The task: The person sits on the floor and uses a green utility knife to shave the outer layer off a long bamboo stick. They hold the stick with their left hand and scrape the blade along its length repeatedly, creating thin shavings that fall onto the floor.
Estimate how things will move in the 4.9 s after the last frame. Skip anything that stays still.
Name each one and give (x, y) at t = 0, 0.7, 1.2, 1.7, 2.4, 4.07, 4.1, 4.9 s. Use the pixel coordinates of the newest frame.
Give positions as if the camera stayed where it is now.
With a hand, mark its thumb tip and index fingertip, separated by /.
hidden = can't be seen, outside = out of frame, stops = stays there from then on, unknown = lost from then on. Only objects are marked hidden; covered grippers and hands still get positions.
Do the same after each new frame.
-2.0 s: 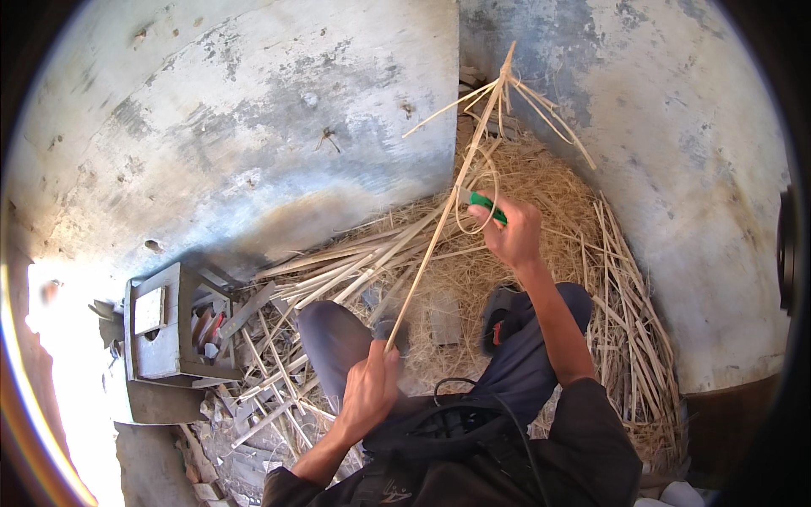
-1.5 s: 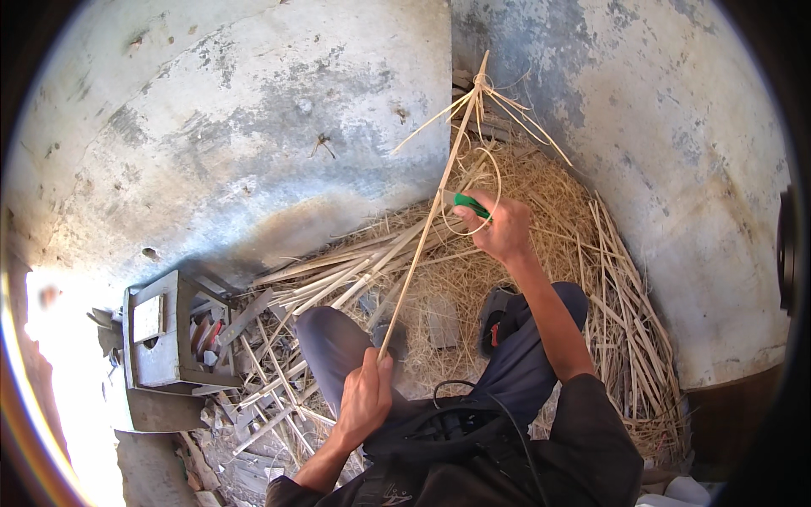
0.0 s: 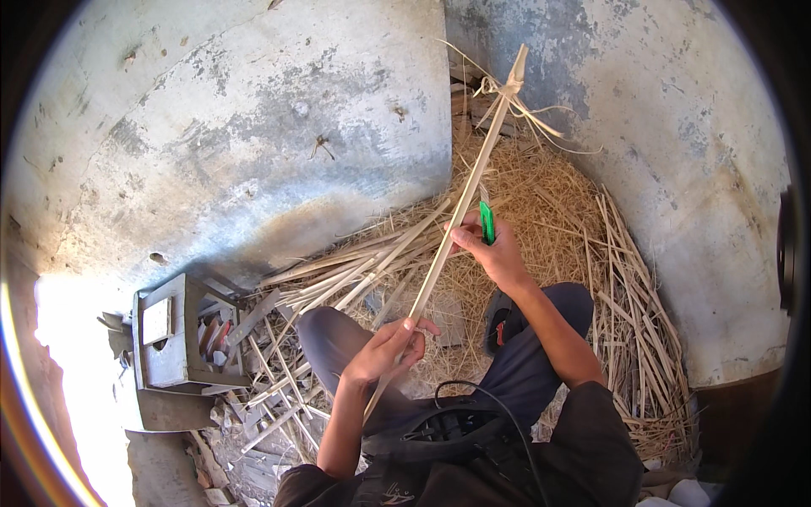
long bamboo stick: (451, 233) (432, 219) (433, 222) (427, 225) (434, 244) (427, 229) (428, 229) (424, 220)
green utility knife: (487, 219) (455, 249) (442, 265) (436, 268) (484, 209) (436, 265) (437, 264) (422, 284)
left hand: (411, 318)/(433, 335) (399, 306)/(414, 327) (404, 311)/(405, 334) (396, 314)/(393, 343) (393, 348)/(391, 374) (389, 322)/(407, 324) (390, 322)/(407, 324) (391, 309)/(403, 319)
right hand: (454, 232)/(447, 229) (447, 256)/(444, 240) (430, 277)/(435, 257) (428, 277)/(437, 256) (474, 211)/(473, 209) (429, 278)/(435, 257) (429, 278)/(435, 257) (414, 298)/(419, 277)

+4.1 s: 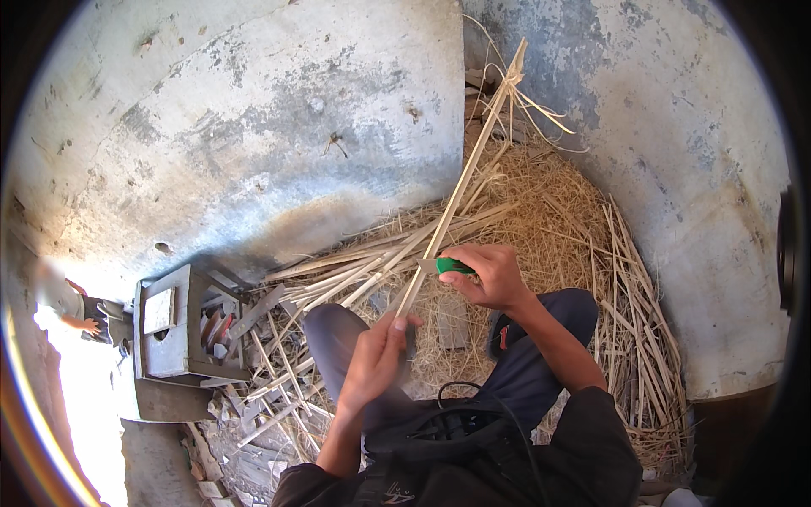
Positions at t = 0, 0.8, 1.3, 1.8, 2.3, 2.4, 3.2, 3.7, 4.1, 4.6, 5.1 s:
long bamboo stick: (441, 229) (438, 221) (437, 222) (437, 220) (437, 221) (437, 222) (435, 226) (437, 248) (433, 254) (430, 256) (427, 259)
green utility knife: (449, 265) (434, 284) (433, 282) (433, 282) (433, 282) (433, 282) (436, 278) (466, 238) (463, 240) (460, 240) (521, 194)
left hand: (400, 320)/(416, 323) (402, 308)/(413, 318) (403, 308)/(412, 319) (404, 308)/(411, 320) (404, 310)/(411, 322) (404, 310)/(411, 322) (401, 313)/(404, 326) (402, 335)/(403, 346) (397, 344)/(398, 355) (393, 347)/(395, 358) (382, 361)/(384, 374)
right hand: (440, 278)/(447, 258) (425, 297)/(431, 276) (425, 296)/(431, 274) (425, 296)/(430, 273) (425, 297)/(431, 274) (425, 298)/(431, 274) (427, 289)/(434, 268) (456, 245)/(469, 234) (453, 248)/(464, 235) (450, 249)/(461, 236) (504, 187)/(510, 186)

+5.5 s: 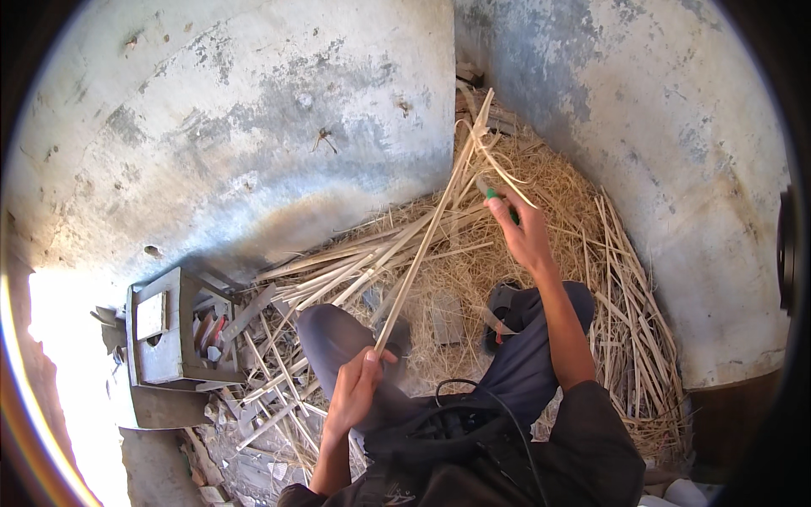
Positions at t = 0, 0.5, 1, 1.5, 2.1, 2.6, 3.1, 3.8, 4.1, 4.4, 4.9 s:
long bamboo stick: (419, 256) (426, 242) (444, 234) (445, 234) (440, 238) (438, 239) (458, 261) (465, 261) (475, 257) (469, 233) (469, 234)
green utility knife: (499, 202) (476, 231) (458, 255) (463, 254) (463, 250) (462, 248) (533, 183) (543, 197) (552, 196) (545, 203) (494, 240)
left hand: (370, 350)/(391, 362) (383, 340)/(401, 339) (394, 334)/(410, 329) (400, 339)/(404, 324) (400, 340)/(404, 327) (398, 343)/(402, 329) (394, 372)/(398, 359) (397, 383)/(397, 362) (396, 381)/(395, 371) (387, 361)/(379, 359) (401, 335)/(385, 326)
right hand: (489, 202)/(487, 199) (463, 240)/(468, 229) (445, 267)/(452, 249) (450, 265)/(458, 245) (449, 260)/(459, 242) (449, 255)/(460, 239) (522, 180)/(525, 174) (549, 173)/(524, 183) (563, 174)/(536, 177) (566, 188)/(535, 173) (463, 247)/(451, 229)

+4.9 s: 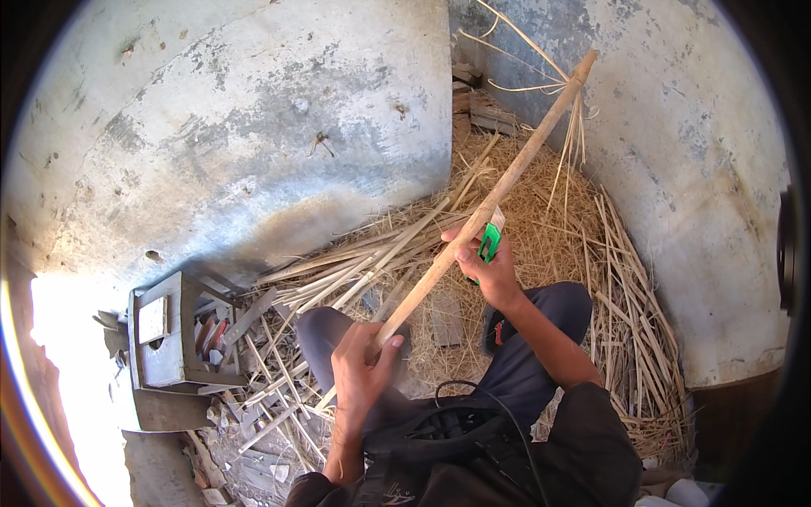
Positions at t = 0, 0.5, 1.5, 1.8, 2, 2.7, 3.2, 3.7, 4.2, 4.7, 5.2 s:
long bamboo stick: (464, 236) (460, 236) (437, 189) (437, 187) (440, 187) (445, 202) (450, 218) (465, 242) (458, 237) (454, 245) (416, 196)
green utility knife: (489, 242) (490, 233) (424, 304) (425, 302) (432, 289) (460, 243) (488, 207) (525, 179) (530, 187) (540, 177) (504, 198)
left hand: (397, 337)/(381, 329) (392, 337)/(374, 323) (395, 320)/(393, 302) (397, 321)/(392, 300) (397, 324)/(393, 302) (390, 336)/(385, 317) (388, 355)/(385, 339) (388, 369)/(385, 351) (371, 362)/(368, 349) (363, 371)/(360, 359) (363, 338)/(377, 336)
right hand: (457, 250)/(445, 231) (481, 240)/(454, 230) (413, 322)/(420, 293) (416, 313)/(424, 285) (419, 304)/(428, 277) (441, 259)/(450, 241) (479, 210)/(484, 199) (527, 177)/(513, 178) (520, 184)/(515, 173) (534, 177)/(525, 172) (496, 201)/(502, 190)

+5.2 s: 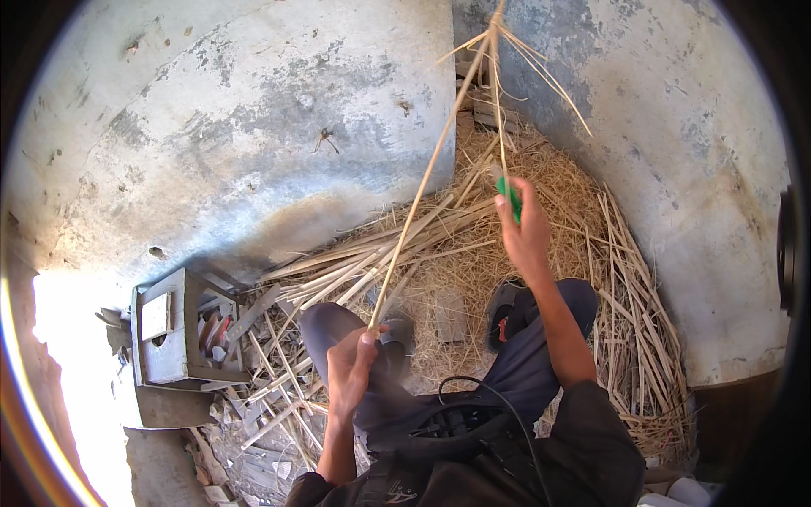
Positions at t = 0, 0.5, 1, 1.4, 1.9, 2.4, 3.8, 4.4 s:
long bamboo stick: (421, 191) (395, 185) (427, 180) (423, 176) (423, 177) (423, 176) (437, 209) (446, 230)
green utility knife: (508, 194) (490, 216) (427, 273) (419, 292) (418, 291) (417, 286) (458, 226) (495, 215)
left hand: (367, 332)/(381, 331) (360, 319)/(381, 318) (376, 317)/(404, 319) (376, 314)/(407, 317) (376, 316)/(398, 323) (376, 310)/(398, 320) (381, 331)/(395, 342) (381, 348)/(391, 351)
right hand: (500, 196)/(506, 186) (486, 217)/(480, 210) (419, 285)/(422, 265) (415, 305)/(415, 284) (411, 303)/(413, 283) (411, 298)/(417, 278) (446, 235)/(457, 227) (471, 215)/(470, 212)

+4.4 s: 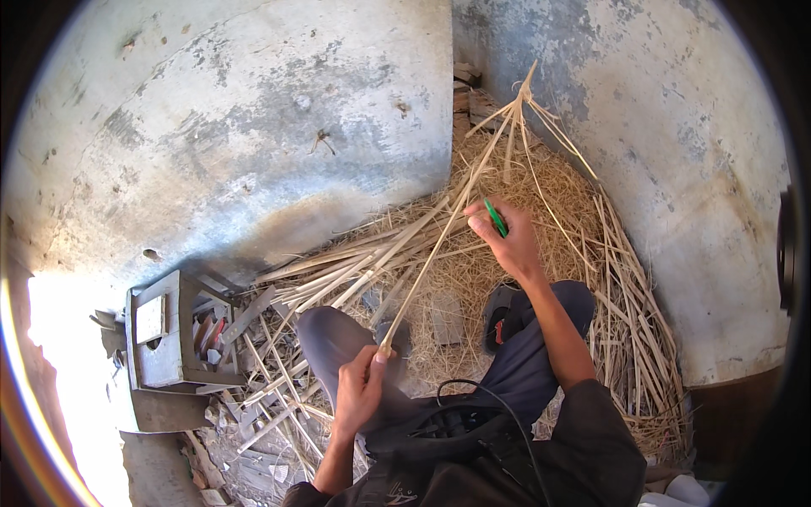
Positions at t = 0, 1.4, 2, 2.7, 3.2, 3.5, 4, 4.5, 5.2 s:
long bamboo stick: (445, 233) (442, 215) (429, 199) (424, 203) (427, 215) (438, 235) (450, 264) (453, 260) (453, 234)
green utility knife: (494, 218) (446, 261) (430, 282) (428, 276) (452, 242) (484, 209) (522, 184) (523, 187) (516, 214)
left hand: (380, 352)/(389, 355) (393, 312)/(405, 313) (387, 307)/(401, 323) (392, 310)/(391, 323) (393, 324)/(393, 335) (393, 345)/(394, 356) (391, 377)/(388, 377) (388, 367)/(386, 366) (394, 349)/(394, 348)
right hand: (471, 218)/(470, 215) (439, 271)/(441, 253) (421, 297)/(424, 270) (421, 290)/(427, 268) (440, 250)/(449, 235) (468, 213)/(477, 206) (502, 180)/(512, 183) (514, 186)/(510, 179) (528, 201)/(513, 179)

